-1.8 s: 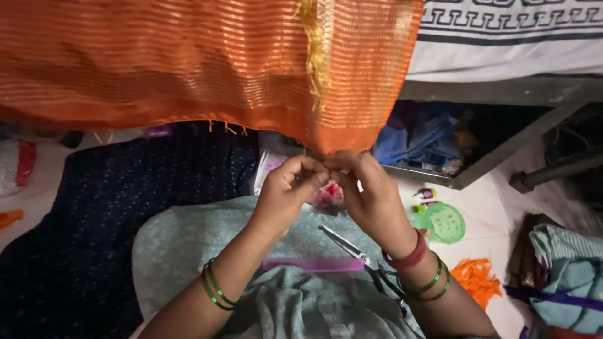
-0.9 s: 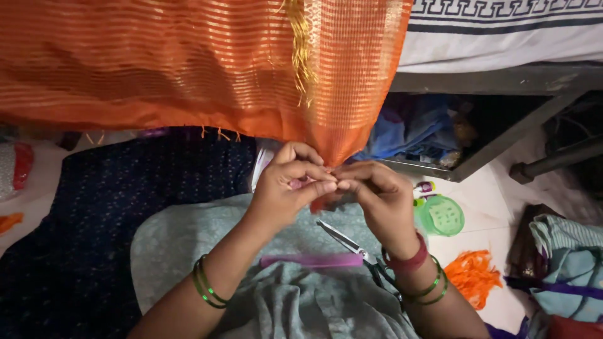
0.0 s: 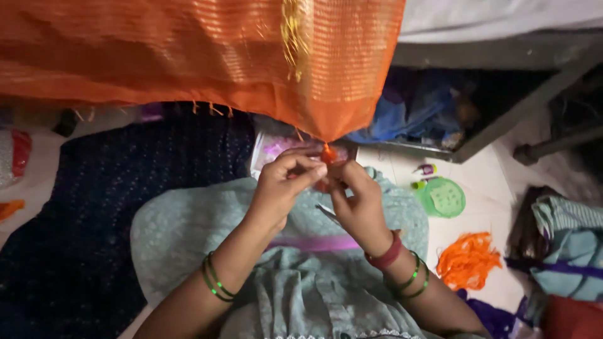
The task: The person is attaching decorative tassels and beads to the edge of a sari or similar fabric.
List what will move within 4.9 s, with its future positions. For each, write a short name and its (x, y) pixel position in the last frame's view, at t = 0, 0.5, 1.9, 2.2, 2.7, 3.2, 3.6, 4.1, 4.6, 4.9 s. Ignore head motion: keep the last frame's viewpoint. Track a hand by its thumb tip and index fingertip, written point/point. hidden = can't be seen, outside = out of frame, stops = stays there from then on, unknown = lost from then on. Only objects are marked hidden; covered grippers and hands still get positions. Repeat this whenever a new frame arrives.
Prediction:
orange sari with gold stripes: (217, 52) (200, 40) (200, 40) (200, 40) (209, 38) (204, 40) (212, 43) (215, 52) stops
black-handled scissors: (330, 213) (364, 242) (361, 193) (389, 181) (397, 167) (347, 143) (348, 143) (359, 201) (343, 243) (343, 243)
orange tassel thread bundle: (327, 157) (310, 139) (304, 128) (308, 132) (309, 147) (304, 148) (307, 146) (282, 188) (308, 217) (306, 186)
left hand: (318, 169)/(317, 167) (307, 155)/(304, 155) (286, 133)/(290, 130) (308, 112)/(310, 105) (314, 130)/(321, 133) (304, 138)/(306, 141) (309, 139)/(309, 145) (285, 177)/(285, 186) (309, 209)/(318, 212) (309, 169)/(322, 173)
right hand: (331, 178)/(332, 175) (390, 283)/(386, 268) (368, 228)/(378, 225) (409, 223)/(406, 216) (405, 210)/(426, 192) (367, 189)/(386, 155) (368, 189)/(393, 163) (385, 234)/(392, 214) (356, 246)/(343, 225) (330, 225)/(323, 216)

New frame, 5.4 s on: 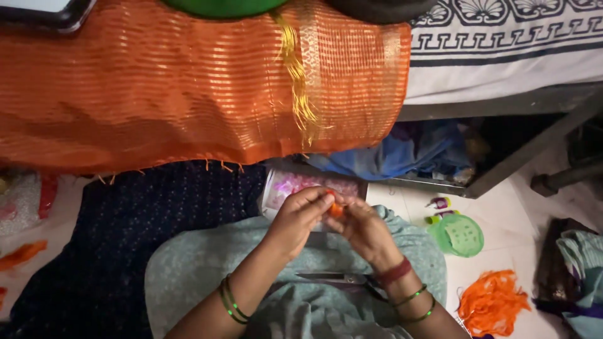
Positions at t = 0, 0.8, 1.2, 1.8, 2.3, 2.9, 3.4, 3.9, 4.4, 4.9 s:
orange sari with gold stripes: (221, 89) (229, 91) (237, 96) (236, 98) (235, 99) (232, 100) (228, 102) (221, 101) (209, 93) (222, 93)
orange tassel thread bundle: (334, 207) (330, 176) (343, 204) (336, 194) (335, 196) (334, 203) (330, 205) (321, 217) (324, 213) (333, 213)
left hand: (327, 197)/(338, 199) (326, 159)/(336, 163) (320, 170)/(320, 173) (325, 191)/(325, 189) (324, 197)/(324, 198) (322, 199)/(326, 198) (327, 198)/(326, 199) (335, 185)/(348, 175) (341, 185)/(352, 182) (342, 176)/(352, 185)
right hand: (351, 200)/(338, 194) (376, 184)/(372, 176) (357, 199)/(351, 190) (352, 195)/(341, 182) (352, 193)/(339, 181) (348, 194)/(338, 183) (349, 204)/(339, 191) (360, 186)/(359, 180) (355, 186)/(359, 181) (361, 178)/(365, 179)

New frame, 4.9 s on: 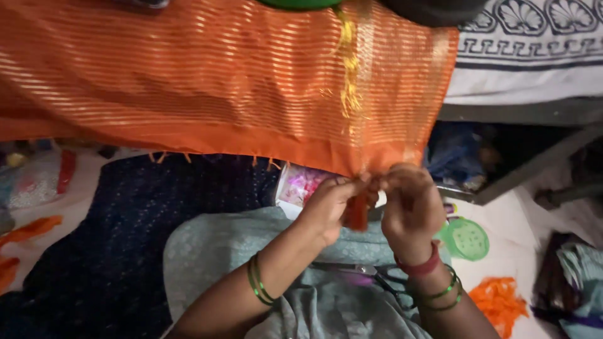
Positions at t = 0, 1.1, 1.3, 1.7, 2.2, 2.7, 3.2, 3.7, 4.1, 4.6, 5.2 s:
orange sari with gold stripes: (264, 83) (274, 95) (274, 95) (277, 99) (278, 98) (280, 101) (278, 97) (280, 96) (267, 96) (267, 98) (261, 96)
orange tassel thread bundle: (357, 211) (341, 224) (340, 228) (373, 199) (379, 196) (378, 203) (386, 201) (409, 228) (400, 225) (382, 229) (347, 207)
thin metal needle: hidden (387, 185) (388, 187) (397, 205) hidden hidden hidden (453, 288) (445, 279) (436, 270) (374, 238)
left hand: (367, 176)/(376, 186) (362, 184)/(367, 189) (367, 198)/(368, 201) (379, 208)/(386, 191) (386, 207)/(391, 193) (385, 216)/(390, 198) (380, 213)/(378, 202) (380, 200)/(383, 173) (378, 183)/(381, 172) (357, 200)/(364, 189) (343, 204)/(350, 203)
right hand: (391, 178)/(396, 180) (401, 174)/(409, 172) (403, 180)/(411, 178) (418, 211)/(431, 211) (421, 216)/(434, 219) (421, 227)/(437, 236) (417, 250)/(448, 266) (469, 312)/(501, 315) (475, 294)/(501, 294) (454, 276)/(457, 258) (354, 189)/(344, 195)

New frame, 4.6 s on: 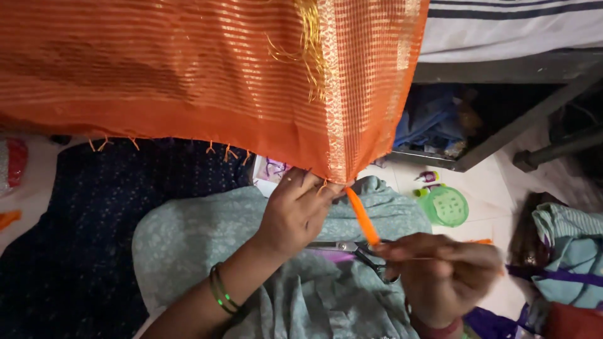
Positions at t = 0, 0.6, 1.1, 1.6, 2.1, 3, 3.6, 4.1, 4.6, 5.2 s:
orange sari with gold stripes: (231, 73) (229, 71) (239, 97) (241, 87) (205, 41) (228, 52) (223, 51) (215, 55) (212, 55) (221, 51)
pink plastic comb: (334, 255) (334, 255) (334, 255) (301, 258) (357, 199) (360, 214) (314, 241) stops
orange tassel thread bundle: (363, 217) (328, 192) (336, 180) (327, 169) (332, 174) (327, 188) (326, 197) (339, 189) (337, 190) (332, 180)
thin metal needle: (419, 258) (356, 224) (321, 205) hidden hidden hidden hidden hidden hidden hidden
left hand: (336, 187)/(343, 174) (325, 189)/(332, 187) (331, 166)/(341, 170) (332, 153)/(341, 159) (333, 164)/(340, 171) (332, 170)/(340, 177) (326, 195)/(330, 198) (333, 184)/(343, 184) (338, 181)/(341, 184) (329, 178)/(335, 184)
right hand: (438, 264)/(441, 245) (335, 173)/(325, 180) (341, 185)/(336, 187) (332, 268)/(324, 257) (388, 212)/(365, 199) (385, 223)/(372, 214) (335, 174)/(329, 184) (340, 192)/(326, 193) (334, 72)/(329, 59) (335, 213)/(327, 213)

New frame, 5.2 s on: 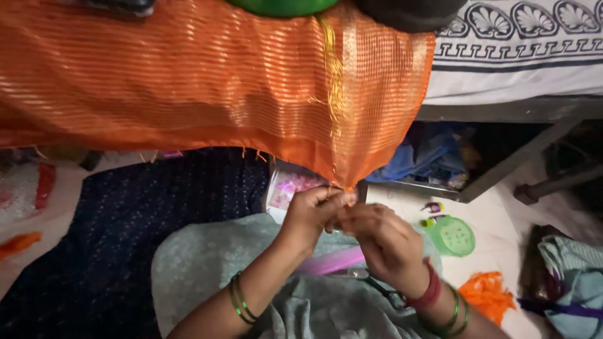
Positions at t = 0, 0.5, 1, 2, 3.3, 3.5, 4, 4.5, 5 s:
orange sari with gold stripes: (250, 83) (255, 89) (252, 97) (259, 103) (248, 92) (264, 90) (265, 89) (261, 89) (262, 92)
orange tassel thread bundle: (348, 197) (333, 188) (345, 201) (340, 199) (335, 184) (335, 182) (329, 184) (325, 186) (322, 187)
left hand: (345, 195)/(350, 201) (325, 178)/(331, 179) (339, 190)/(348, 192) (333, 187)/(342, 190) (321, 193)/(323, 184) (331, 192)/(328, 186) (324, 189)/(326, 182) (320, 190)/(316, 186) (316, 192)/(319, 187)
right hand: (357, 224)/(351, 224) (491, 211)/(485, 216) (346, 226)/(353, 215) (350, 233)/(350, 225) (324, 168)/(313, 158) (341, 171)/(336, 160) (362, 207)/(354, 204) (320, 170)/(307, 163) (352, 199)/(338, 189)

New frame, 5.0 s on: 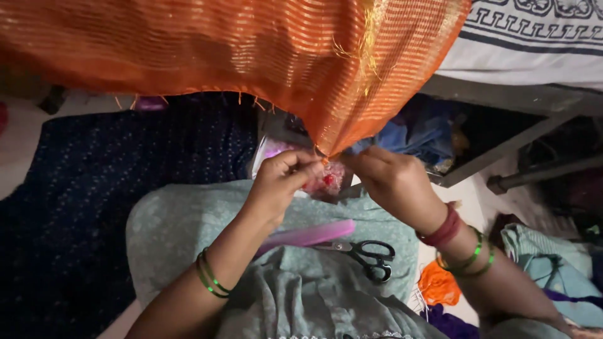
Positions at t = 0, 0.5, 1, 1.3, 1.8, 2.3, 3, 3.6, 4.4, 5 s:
orange sari with gold stripes: (273, 52) (269, 50) (281, 57) (281, 57) (279, 57) (285, 57) (285, 54) (281, 55) (275, 57) (277, 50)
orange tassel thread bundle: (324, 163) (332, 164) (341, 165) (335, 166) (329, 169) (335, 160) (332, 159) (338, 164) (350, 171) (336, 166)
left hand: (318, 167)/(321, 162) (315, 166)/(317, 162) (336, 169)/(331, 165) (336, 166)/(327, 161) (328, 158)/(323, 153) (339, 173)/(337, 167) (332, 169)/(330, 165) (335, 176)/(334, 171) (337, 174)/(353, 150) (332, 150)/(328, 154)
right hand: (358, 177)/(345, 165) (320, 144)/(311, 140) (350, 164)/(348, 165) (346, 160)/(344, 163) (345, 161)/(345, 162) (344, 160)/(350, 160) (350, 173)/(342, 155) (353, 170)/(353, 162) (350, 181)/(348, 179) (371, 179)/(352, 165)

